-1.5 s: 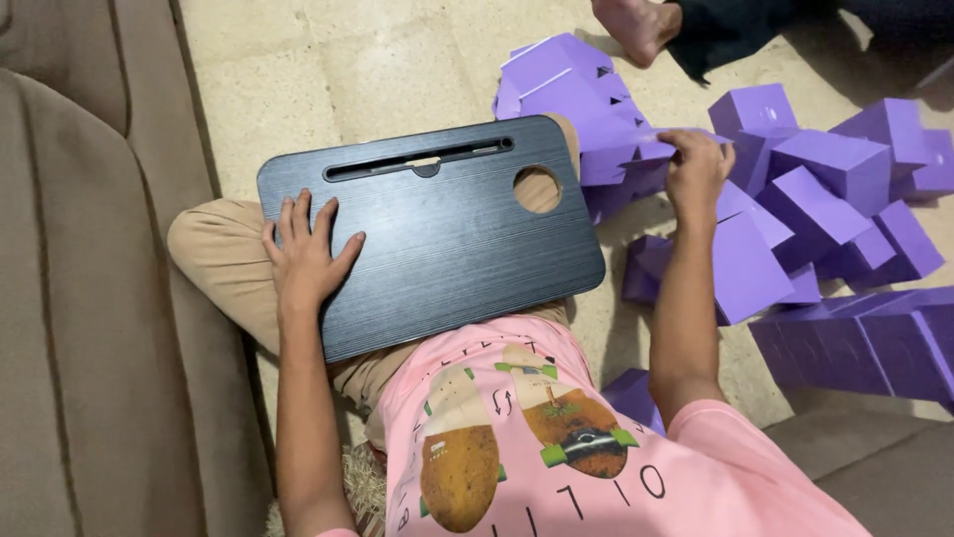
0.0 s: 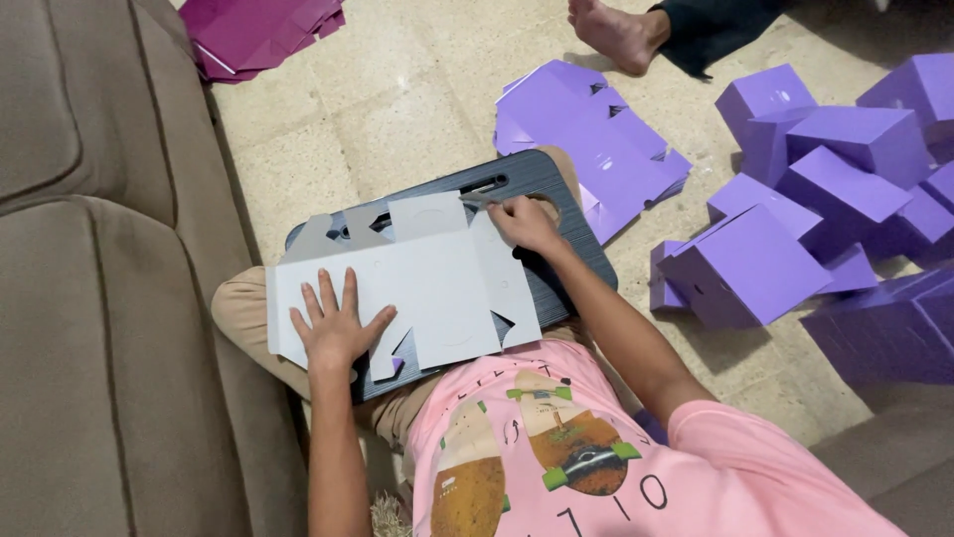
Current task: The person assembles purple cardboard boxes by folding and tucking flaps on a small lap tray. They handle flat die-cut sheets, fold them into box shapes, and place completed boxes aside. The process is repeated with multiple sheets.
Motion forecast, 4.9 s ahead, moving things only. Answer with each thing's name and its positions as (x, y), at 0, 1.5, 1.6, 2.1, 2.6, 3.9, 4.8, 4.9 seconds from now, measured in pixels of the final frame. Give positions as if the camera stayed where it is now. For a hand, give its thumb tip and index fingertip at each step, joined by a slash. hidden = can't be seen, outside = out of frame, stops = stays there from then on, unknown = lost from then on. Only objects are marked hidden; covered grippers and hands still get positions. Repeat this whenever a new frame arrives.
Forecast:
purple die-cut cardboard box sheet with grey inside: (405, 283) (401, 284) (407, 279) (401, 246) (387, 240) (425, 232) (440, 220) (443, 221)
left hand: (394, 305)/(351, 273) (477, 300)/(448, 255) (481, 298)/(451, 254) (459, 288)/(436, 246) (446, 281)/(425, 244) (430, 279)/(437, 268) (428, 273)/(452, 293) (436, 270)/(458, 293)
right hand: (491, 209)/(504, 231) (498, 191)/(506, 210) (505, 187)/(510, 207) (516, 188)/(524, 169) (513, 215)/(500, 215) (492, 252)/(501, 228) (472, 261)/(472, 280) (471, 258)/(474, 287)

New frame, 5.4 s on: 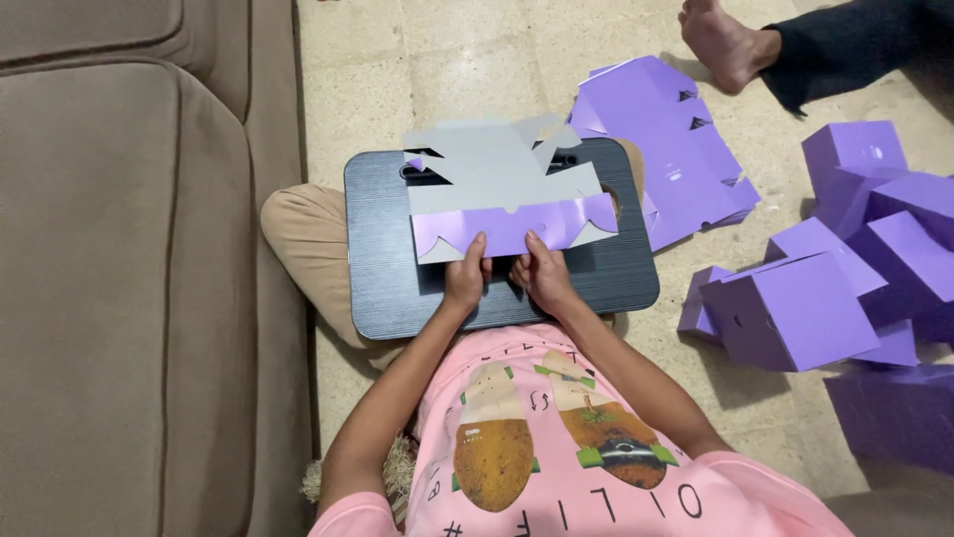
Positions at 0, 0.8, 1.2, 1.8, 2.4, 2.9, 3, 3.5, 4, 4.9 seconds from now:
purple die-cut cardboard box sheet with grey inside: (502, 185) (481, 177) (482, 178) (516, 197) (527, 194) (544, 187) (547, 186) (546, 192) (540, 196) (541, 174)
left hand: (485, 234)/(493, 268) (482, 230)/(496, 261) (456, 224)/(483, 246) (479, 238)/(483, 260) (473, 235)/(474, 266) (472, 267)/(454, 266) (454, 244)/(427, 237) (476, 258)/(484, 217) (485, 272)/(471, 269) (461, 218)/(460, 206)
right hand: (530, 228)/(524, 263) (536, 226)/(520, 263) (518, 268)/(524, 278) (499, 272)/(504, 254) (514, 242)/(504, 229) (568, 225)/(555, 217) (576, 223)/(557, 213) (586, 222)/(554, 224) (588, 217)/(553, 227) (562, 215)/(554, 216)

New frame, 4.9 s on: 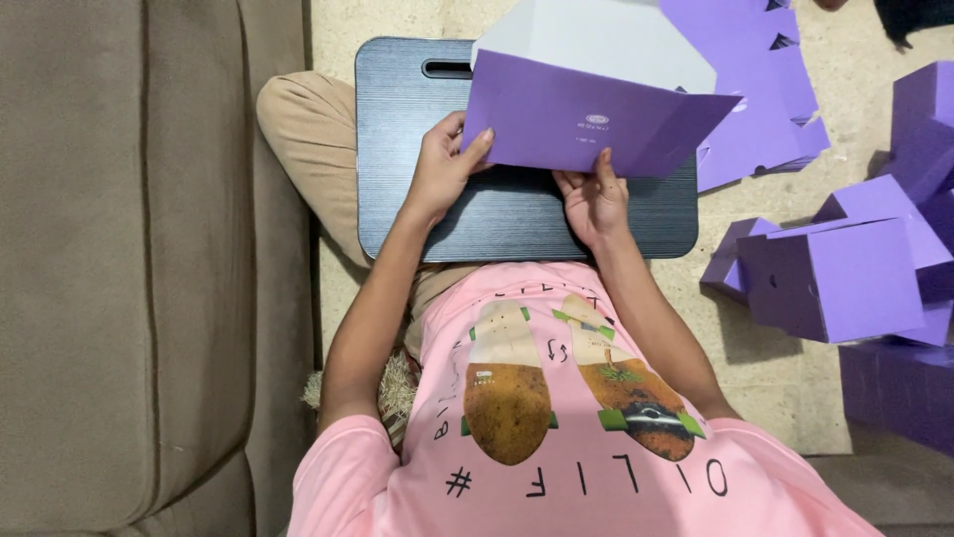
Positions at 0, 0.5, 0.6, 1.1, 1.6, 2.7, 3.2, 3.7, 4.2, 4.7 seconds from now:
purple die-cut cardboard box sheet with grey inside: (593, 87) (584, 120) (593, 125) (565, 97) (581, 147) (588, 120) (551, 83) (550, 85) (503, 125) (514, 131)
left hand: (491, 132)/(491, 117) (497, 175)/(502, 162) (498, 191)/(503, 164) (450, 166)/(473, 139) (460, 176)/(495, 136) (484, 163)/(505, 150) (474, 134)/(462, 115) (477, 121)/(467, 119) (444, 159)/(397, 121) (468, 168)/(483, 132)
right hand: (608, 142)/(598, 141) (608, 172)/(591, 151) (604, 181)/(586, 150) (659, 167)/(724, 155) (577, 167)/(556, 175) (565, 149)/(587, 129) (558, 165)/(544, 169) (564, 149)/(559, 158) (558, 153)/(538, 180) (567, 184)/(544, 204)

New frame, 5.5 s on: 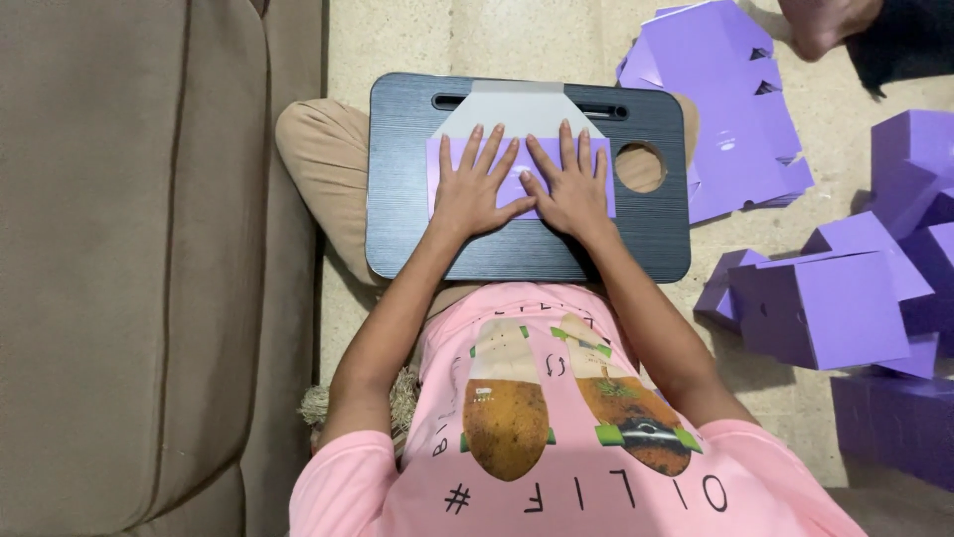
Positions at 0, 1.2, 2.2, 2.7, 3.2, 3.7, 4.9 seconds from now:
purple die-cut cardboard box sheet with grey inside: (519, 158) (544, 170) (554, 173) stops
left hand: (538, 202)/(519, 141) (539, 195)/(538, 166) (521, 163)/(514, 131) (530, 186)/(513, 145) (549, 189)/(538, 134) (560, 203)/(560, 145) (573, 207)/(588, 146)
right hand: (523, 173)/(528, 137) (612, 202)/(615, 192) (621, 212)/(649, 165) (639, 196)/(640, 170) (638, 196)/(637, 172) (636, 192)/(637, 167) (646, 185)/(631, 165)

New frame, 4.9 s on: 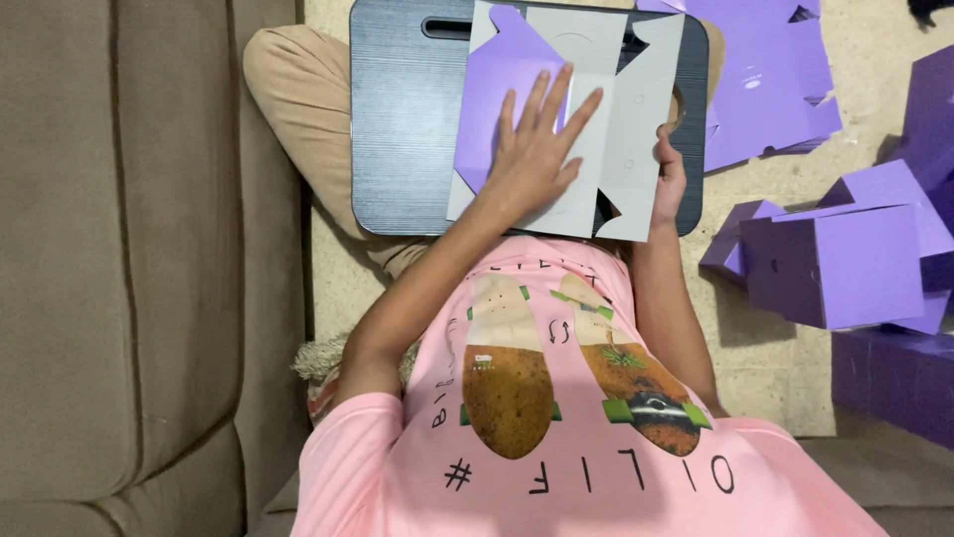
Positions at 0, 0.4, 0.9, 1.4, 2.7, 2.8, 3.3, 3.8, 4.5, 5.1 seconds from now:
purple die-cut cardboard box sheet with grey inside: (563, 119) (566, 123) (563, 127) (517, 129) (464, 116) (467, 115) (463, 110) (459, 104) (485, 75) (526, 53)
left hand: (576, 161)/(597, 89) (518, 121)/(500, 61) (538, 150)/(531, 127) (435, 105)/(387, 95) (582, 162)/(569, 194) (582, 160)/(568, 184) (574, 155)/(572, 183) (566, 152)/(558, 185) (566, 150)/(555, 195) (535, 128)/(523, 151)
right hand: (660, 136)/(644, 111) (660, 135)/(641, 112) (657, 137)/(637, 113) (656, 142)/(643, 120) (602, 181)/(594, 146) (596, 184)/(595, 143) (588, 164)/(621, 126) (590, 162)/(572, 175) (569, 165)/(560, 189) (663, 146)/(601, 151)

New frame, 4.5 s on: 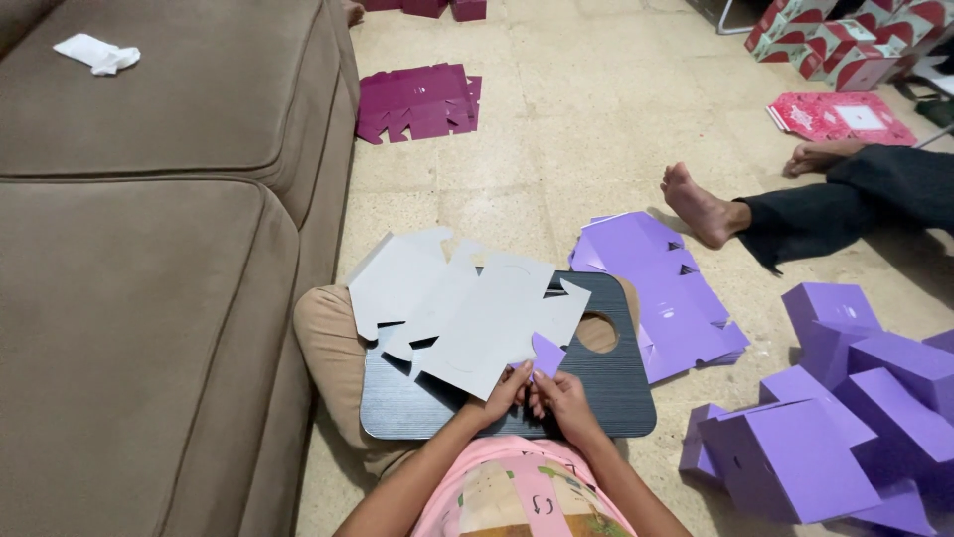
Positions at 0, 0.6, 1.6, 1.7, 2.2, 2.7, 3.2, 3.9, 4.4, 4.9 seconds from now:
purple die-cut cardboard box sheet with grey inside: (468, 313) (496, 299) (593, 327) (593, 326) (593, 327) (590, 336) (581, 329) (577, 325) (568, 326) (555, 328)
left hand: (532, 364)/(528, 400) (507, 348)/(500, 366) (538, 365)/(534, 378) (528, 355)/(527, 377) (525, 351)/(522, 374) (517, 346)/(513, 367) (499, 335)/(494, 362) (531, 357)/(529, 379) (522, 354)/(519, 378) (514, 348)/(516, 377)
right hand: (535, 375)/(530, 393) (606, 359)/(561, 364) (550, 357)/(545, 373) (545, 350)/(538, 367) (543, 350)/(536, 374) (524, 355)/(523, 387) (533, 354)/(517, 363) (536, 351)/(528, 376) stops

